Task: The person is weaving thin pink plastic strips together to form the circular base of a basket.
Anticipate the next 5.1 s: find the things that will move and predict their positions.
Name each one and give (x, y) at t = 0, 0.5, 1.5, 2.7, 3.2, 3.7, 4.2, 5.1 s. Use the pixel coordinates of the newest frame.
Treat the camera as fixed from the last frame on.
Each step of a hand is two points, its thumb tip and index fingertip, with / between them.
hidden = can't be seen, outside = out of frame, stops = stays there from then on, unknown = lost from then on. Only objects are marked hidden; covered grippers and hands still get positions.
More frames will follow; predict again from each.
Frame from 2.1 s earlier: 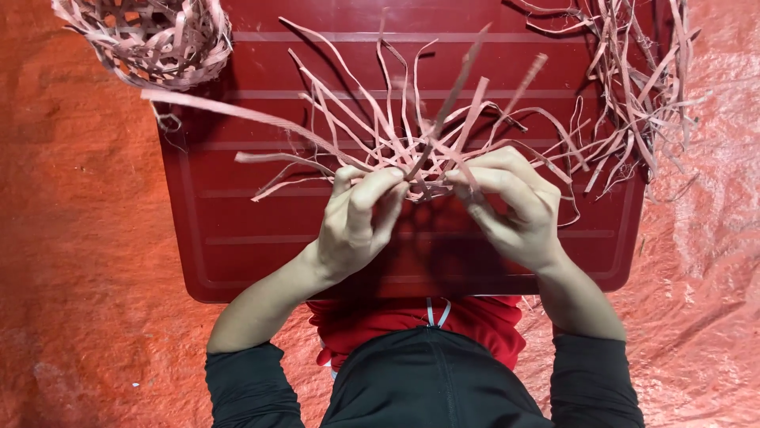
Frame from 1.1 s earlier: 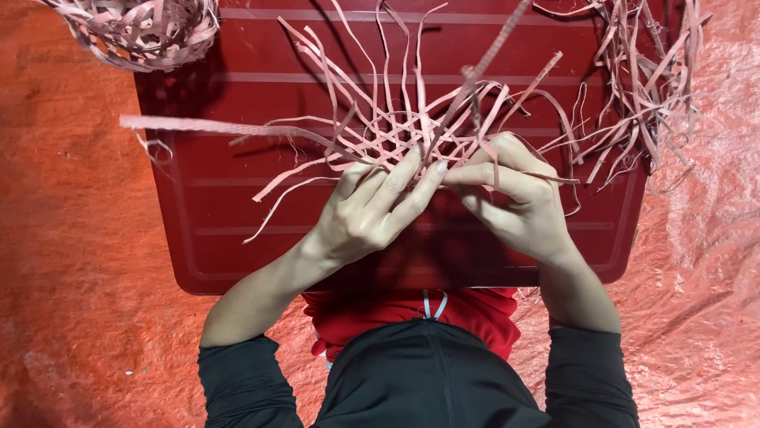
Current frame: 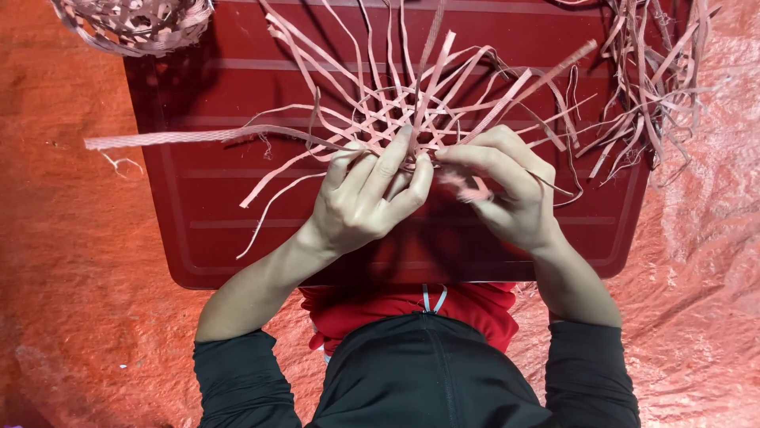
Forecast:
partly woven pink strip basket base: (401, 126) (401, 125) (407, 124) (405, 139) (414, 138) (419, 130) (419, 135) (410, 141)
left hand: (414, 166)/(423, 161) (407, 167)/(427, 163) (412, 166)/(436, 158) (429, 195)/(438, 189) (433, 196)/(442, 198) (424, 180)/(437, 165) (419, 176)/(429, 172) (425, 193)/(430, 176)
right hand: (452, 172)/(445, 157) (467, 162)/(485, 145) (466, 157)/(451, 146) (435, 179)/(441, 167) (441, 173)/(447, 172) (469, 157)/(468, 149) (473, 150)/(459, 156) (451, 162)/(455, 157)

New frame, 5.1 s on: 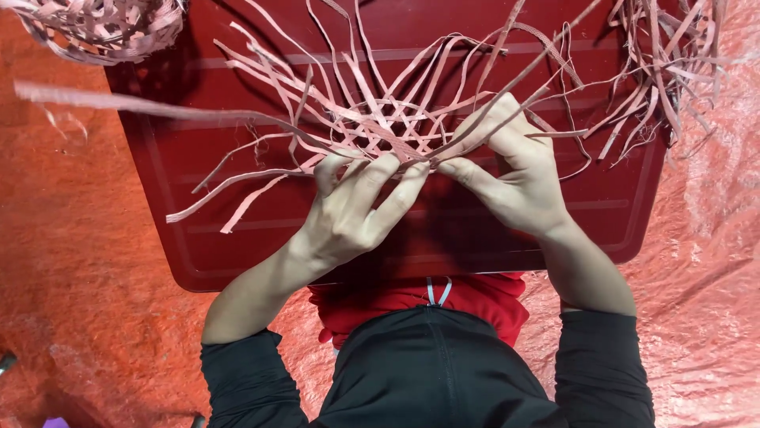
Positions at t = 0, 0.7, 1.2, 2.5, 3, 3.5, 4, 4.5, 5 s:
partly woven pink strip basket base: (394, 134) (407, 154) (414, 176) (416, 149) (419, 147) (419, 147) (420, 140) (419, 134) (428, 154)
left hand: (411, 190)/(417, 171) (394, 192)/(363, 171) (411, 196)/(397, 168) (398, 173)/(369, 143) (394, 178)/(384, 145) (405, 168)/(402, 139) (406, 166)/(404, 141) (413, 184)/(429, 171) (380, 186)/(383, 188)
right hand: (441, 154)/(445, 148) (431, 177)/(464, 169) (445, 196)/(441, 153) (467, 165)/(468, 127) (461, 164)/(463, 134) (446, 158)/(449, 139) (449, 158)/(449, 144) (450, 187)/(440, 187) (457, 185)/(478, 174)

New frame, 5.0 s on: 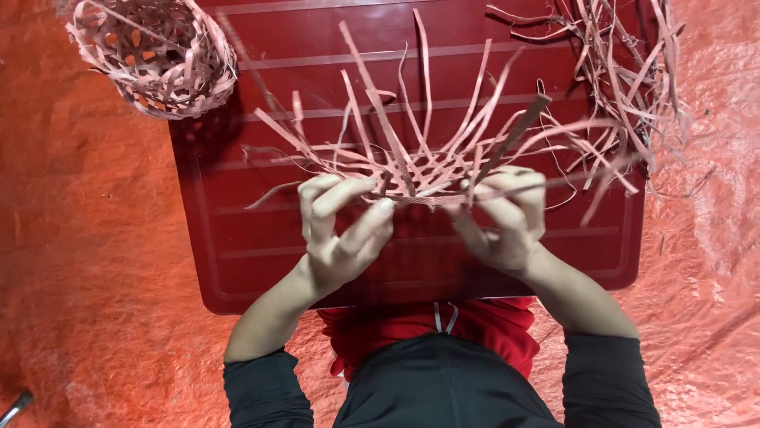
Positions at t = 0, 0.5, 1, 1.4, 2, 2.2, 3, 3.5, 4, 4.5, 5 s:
partly woven pink strip basket base: (425, 178) (425, 182) (431, 177) (424, 177) (421, 177) (419, 178) (406, 171) stops
left hand: (387, 204)/(389, 203) (400, 215)/(422, 206) (395, 202)/(430, 193) (396, 195)/(415, 179) (396, 199)/(420, 181) (396, 204)/(429, 196) (385, 206)/(424, 193) (398, 206)/(428, 196) (407, 215)/(429, 185) (416, 217)/(422, 207) (417, 212)/(431, 204)
right hand: (452, 205)/(468, 195) (457, 194)/(451, 185) (459, 185)/(450, 183) (455, 191)/(451, 183) (446, 187)/(448, 192) (443, 187)/(450, 192) (431, 198)/(437, 192) (436, 184)/(440, 185) (435, 196)/(435, 201) (428, 197)/(429, 205) (430, 207)/(434, 212)

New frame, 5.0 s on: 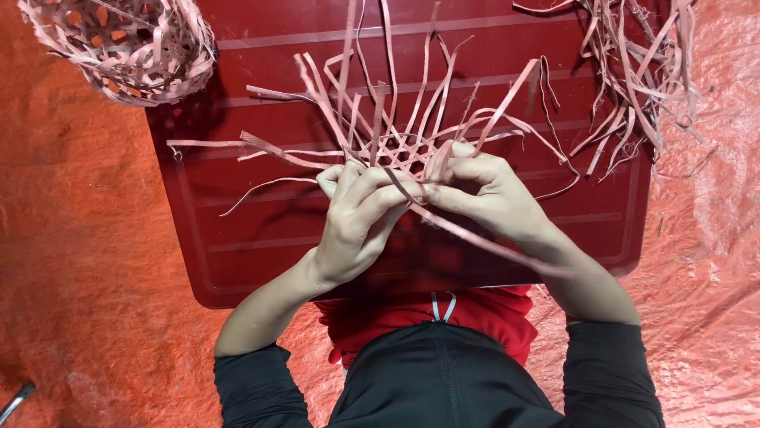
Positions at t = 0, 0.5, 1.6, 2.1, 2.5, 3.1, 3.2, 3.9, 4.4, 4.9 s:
partly woven pink strip basket base: (401, 158) (395, 159) (378, 159) (377, 157) (376, 157) (389, 165) (395, 169) (399, 162) (398, 163) (393, 157)
left hand: (409, 201)/(424, 192) (410, 208)/(423, 184) (390, 193)/(397, 180) (392, 189)/(396, 177) (373, 181)/(376, 170) (406, 207)/(410, 200) (406, 207)/(413, 196) (402, 206)/(408, 198) (403, 208)/(409, 203) (403, 210)/(414, 206)
right hand: (423, 194)/(427, 200) (419, 214)/(428, 208) (425, 200)/(420, 164) (431, 170)/(416, 159) (427, 185)/(445, 172) (418, 209)/(412, 193) (421, 202)/(420, 184) (422, 194)/(417, 192) (431, 190)/(424, 188) (424, 199)/(421, 185)

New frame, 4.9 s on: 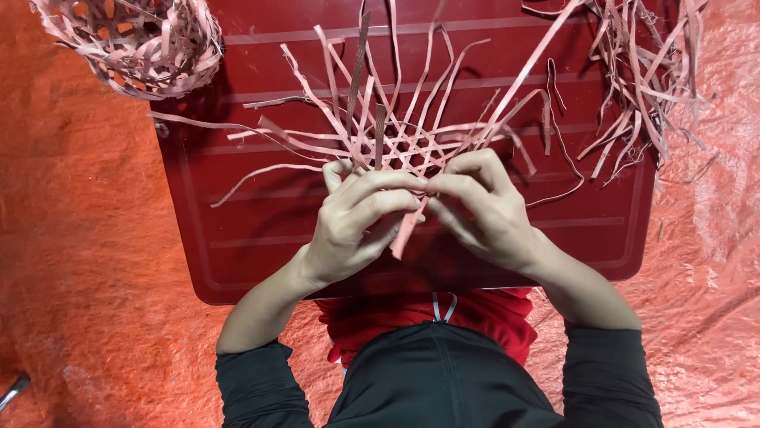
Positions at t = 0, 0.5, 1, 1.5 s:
partly woven pink strip basket base: (404, 156) (403, 160) (423, 163) (434, 162)
left hand: (413, 209)/(425, 205) (419, 218)/(440, 216) (435, 230)/(457, 230) (420, 194)/(427, 188)
right hand: (433, 198)/(430, 185) (432, 196)/(436, 195) (457, 185)/(463, 184) (462, 194)/(464, 179)

